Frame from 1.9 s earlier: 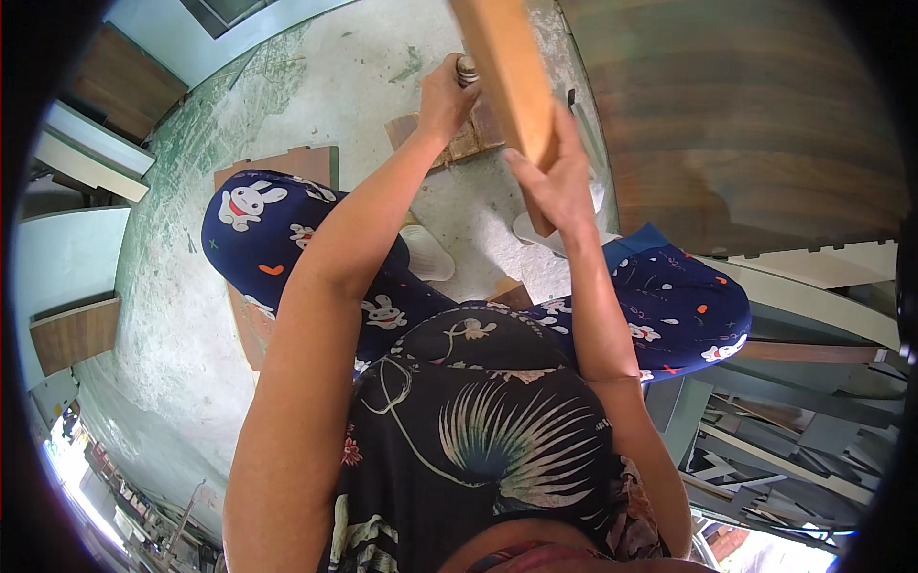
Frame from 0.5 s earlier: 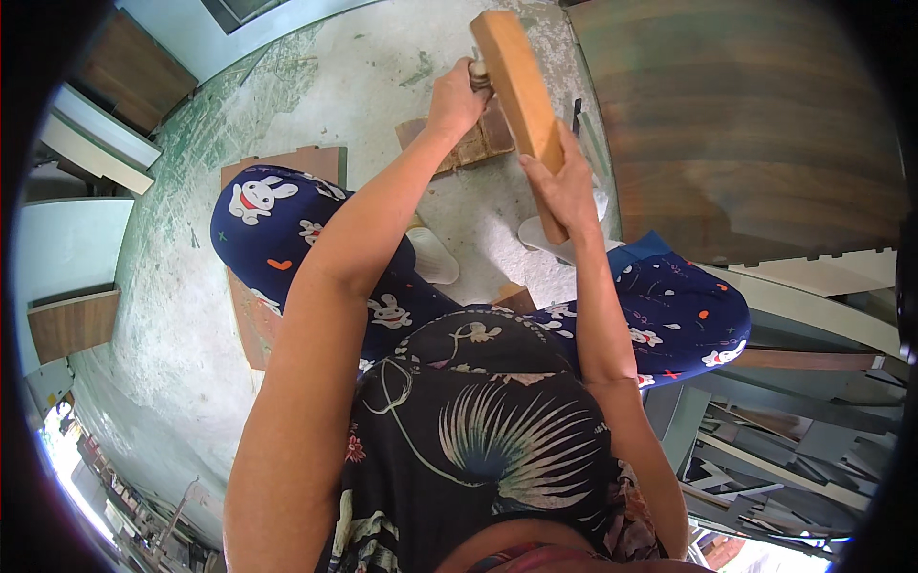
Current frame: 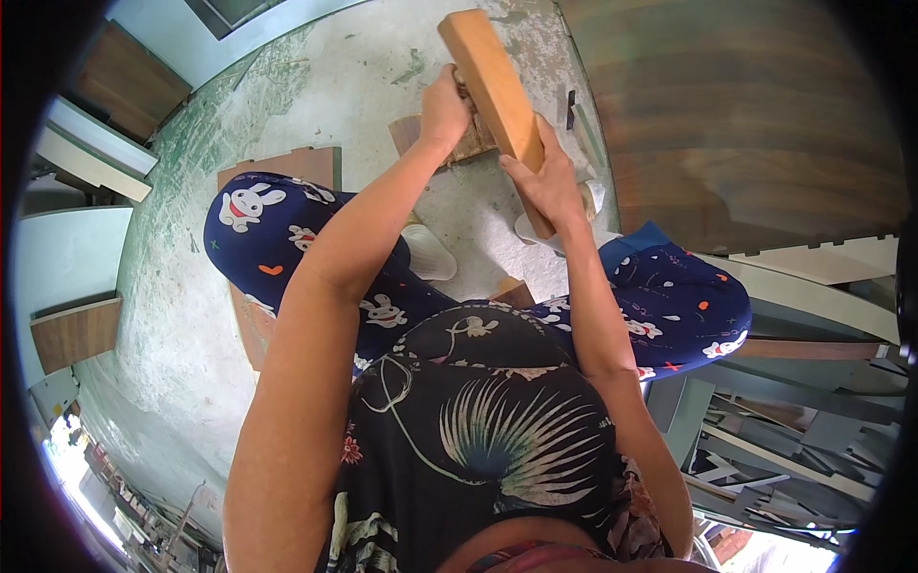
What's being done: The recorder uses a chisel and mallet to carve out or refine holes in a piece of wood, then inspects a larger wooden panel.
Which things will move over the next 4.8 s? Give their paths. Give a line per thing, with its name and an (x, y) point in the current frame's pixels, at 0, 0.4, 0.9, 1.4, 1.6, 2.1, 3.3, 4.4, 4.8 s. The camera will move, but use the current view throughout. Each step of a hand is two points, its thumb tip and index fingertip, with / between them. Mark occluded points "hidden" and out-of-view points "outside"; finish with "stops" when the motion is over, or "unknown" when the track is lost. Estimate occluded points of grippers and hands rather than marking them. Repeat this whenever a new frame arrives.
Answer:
orange wooden bar mallet: (506, 112) (513, 115) (496, 111) (542, 100) (512, 116) (541, 102) (555, 96) (511, 102) (543, 85)
wood-handled chisel: (462, 86) (450, 73) (460, 83) (469, 94) (466, 95) (479, 102) (470, 94) (465, 95) (463, 77)
left hand: (480, 92)/(466, 80) (470, 74)/(453, 63) (481, 88)/(463, 74) (485, 104)/(470, 89) (479, 106)/(465, 88) (489, 115)/(477, 98) (482, 106)/(472, 86) (479, 98)/(475, 75) (475, 88)/(466, 71)
right hand: (506, 158)/(543, 105) (508, 157)/(541, 117) (507, 157)/(543, 106) (529, 159)/(571, 105) (517, 170)/(548, 120) (532, 165)/(569, 113) (544, 154)/(587, 109) (516, 160)/(552, 111) (535, 155)/(576, 103)

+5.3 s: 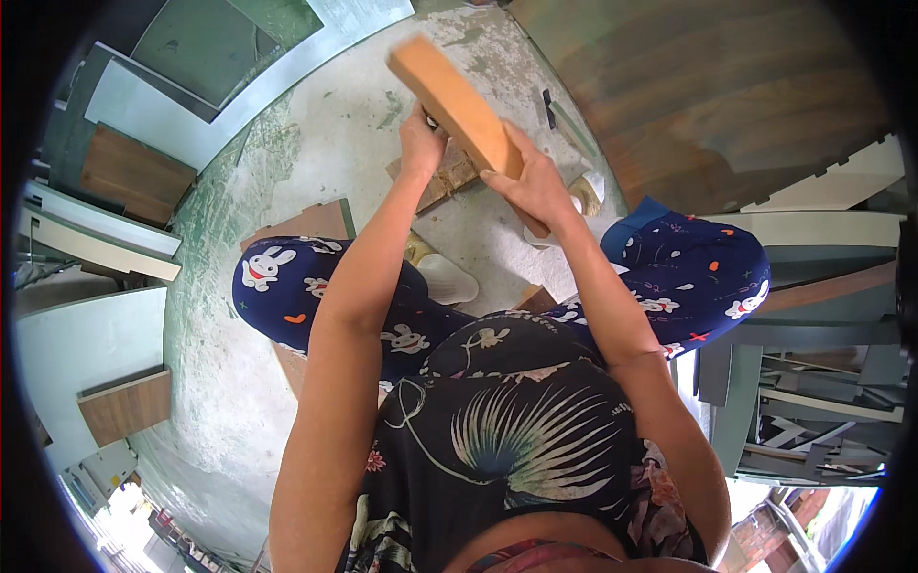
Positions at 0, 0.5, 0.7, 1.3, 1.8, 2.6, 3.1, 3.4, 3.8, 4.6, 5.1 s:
orange wooden bar mallet: (470, 126) (468, 119) (453, 103) (465, 105) (462, 111) (478, 106) (470, 108) (459, 121) (445, 139) (452, 132) (459, 114)
wood-handled chisel: (432, 122) (395, 127) (399, 130) (409, 122) (405, 114) (403, 112) (407, 127) (411, 127) (406, 132) (403, 128) (412, 131)
small notched wood block: (446, 172) (446, 172) (446, 172) (446, 172) (436, 153) stops
left hand: (443, 119)/(433, 106) (410, 128)/(394, 120) (413, 134)/(398, 123) (419, 130)/(404, 117) (412, 118)/(402, 102) (417, 117)/(400, 111) (424, 135)/(406, 121) (426, 136)/(409, 122) (426, 133)/(412, 122) (418, 128)/(405, 114) (425, 138)/(413, 123)
right hand: (489, 174)/(512, 117) (479, 169)/(502, 113) (470, 175)/(490, 109) (479, 168)/(501, 103) (478, 174)/(499, 109) (488, 164)/(509, 111) (484, 168)/(504, 110) unknown

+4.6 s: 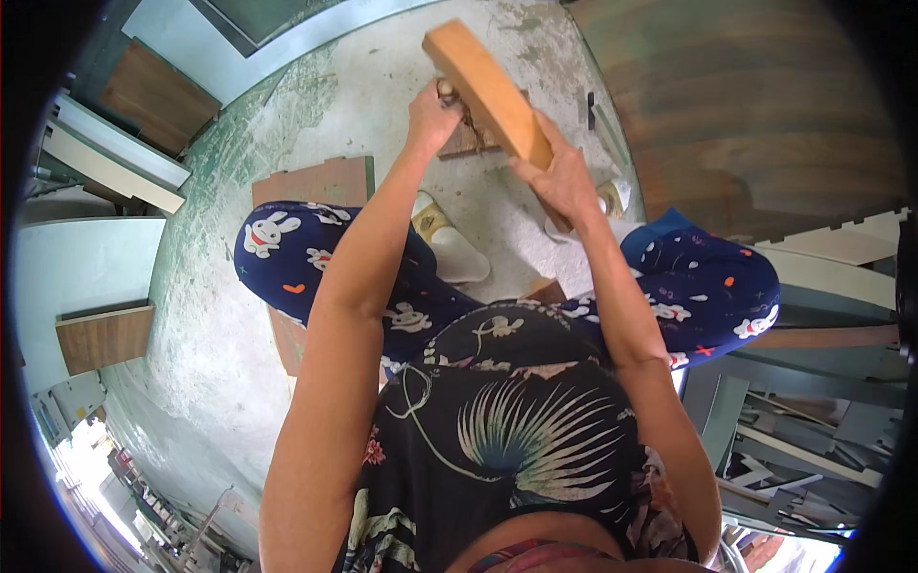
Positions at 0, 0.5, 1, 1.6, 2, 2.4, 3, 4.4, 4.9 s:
orange wooden bar mallet: (502, 109) (517, 92) (498, 103) (506, 116) (530, 78) (500, 98) (516, 97) (531, 160) (523, 166)
wood-handled chisel: (449, 96) (457, 101) (454, 104) (450, 101) (460, 103) (460, 106) (463, 102) (404, 90) (423, 88)
left hand: (464, 100)/(453, 83) (468, 111)/(458, 94) (471, 109)/(459, 94) (463, 109)/(452, 93) (470, 114)/(461, 97) (473, 117)/(462, 100) (468, 107)/(460, 89) (416, 91)/(401, 86) (429, 91)/(415, 79)
right hand: (514, 164)/(537, 114) (523, 156)/(554, 95) (516, 173)/(537, 118) (515, 170)/(540, 119) (527, 152)/(563, 98) (514, 168)/(541, 116) (521, 158)/(548, 109) (530, 196)/(549, 164) (519, 205)/(541, 171)

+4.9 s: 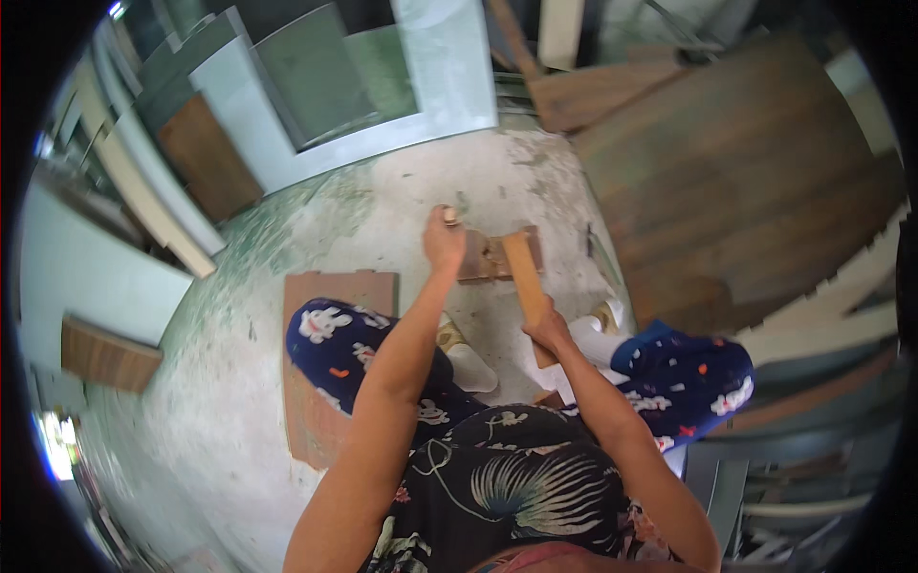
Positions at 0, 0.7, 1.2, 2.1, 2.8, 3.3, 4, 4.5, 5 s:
orange wooden bar mallet: (529, 291) (514, 271) (514, 283) stops
wood-handled chisel: (450, 218) (461, 209) (615, 216) (776, 291) (804, 347) (807, 297) (563, 206) hidden hidden
left hand: (455, 221)/(444, 209) (476, 213)/(466, 199) (612, 225)/(616, 200) (738, 297)/(768, 297) (562, 202)/(582, 174) (360, 209)/(357, 188) (373, 373)/(369, 367) (381, 433)/(365, 436) (419, 462)/(405, 470)
right hand: (525, 325)/(545, 295) (504, 283)/(519, 259) (639, 216)/(602, 213) (786, 321)/(751, 275) (792, 345)/(796, 332) (798, 309)/(797, 290) (578, 208)/(579, 217) unknown

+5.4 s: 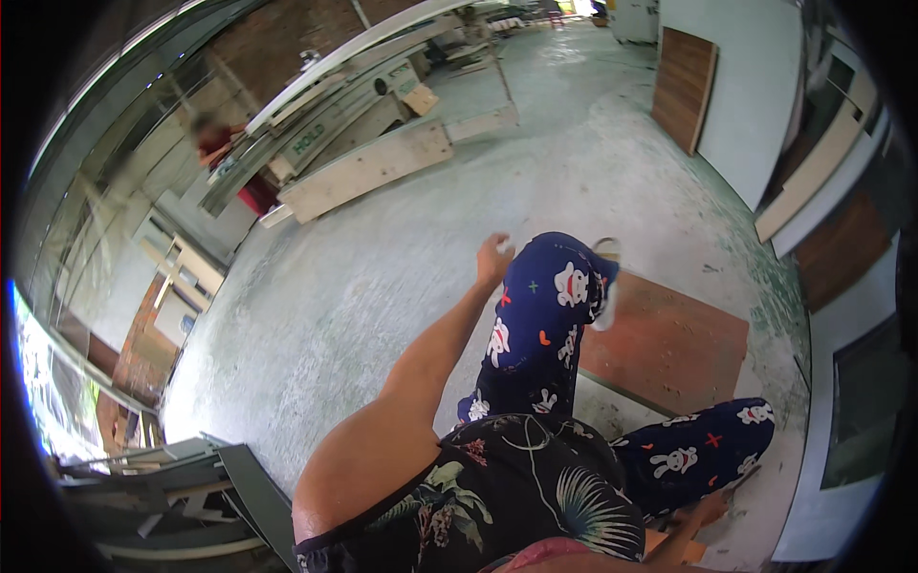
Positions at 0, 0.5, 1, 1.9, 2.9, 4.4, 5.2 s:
brown wooden panel with tabs: (660, 344) (660, 344) (660, 344) (660, 350) (660, 365) (730, 255) (717, 225)
left hand: (513, 250)/(507, 239) (491, 185)/(489, 172) (565, 225)/(562, 223) (585, 349)/(572, 342) (575, 365)/(559, 356) (634, 342)/(615, 340) (610, 299)/(601, 291)

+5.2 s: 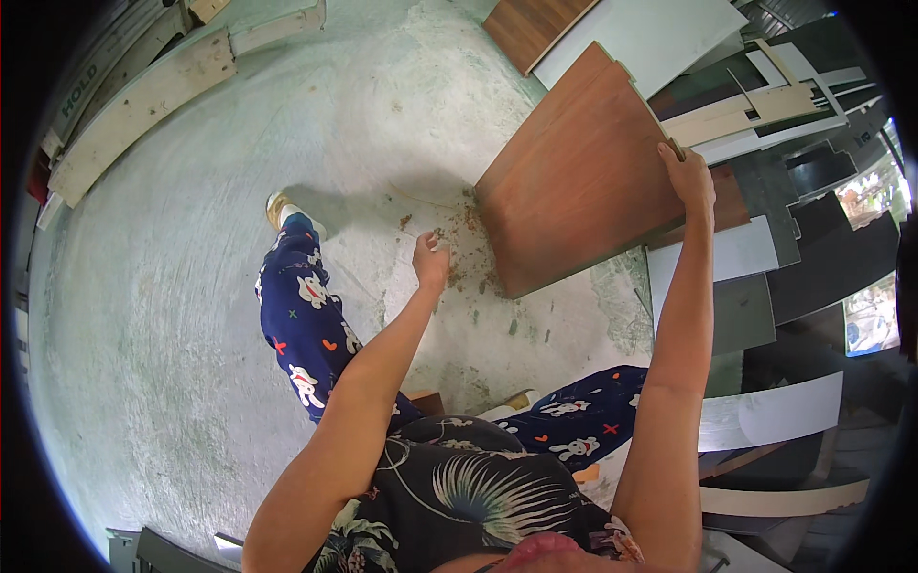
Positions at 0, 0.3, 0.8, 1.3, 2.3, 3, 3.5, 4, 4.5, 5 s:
brown wooden panel with tabs: (577, 175) (579, 176) (577, 182) (564, 181) (557, 203) (543, 196) (572, 185) (552, 195) (567, 187) (546, 191)
left hand: (445, 247)/(429, 234) (434, 244)/(420, 232) (436, 182)/(425, 162) (494, 112)/(462, 63) (544, 127)/(536, 108) (527, 110)/(518, 101) (488, 156)/(488, 149) (478, 178)/(470, 139) (513, 163)/(524, 133) (502, 137)/(487, 94)
right hand: (660, 147)/(671, 152) (657, 146)/(665, 149) (670, 179)/(681, 180) (663, 186)/(677, 190) (676, 230)/(694, 226) (682, 208)/(666, 193) (713, 151)/(692, 136) (668, 130)/(656, 123) (643, 118)/(648, 116) (619, 420)/(627, 426)

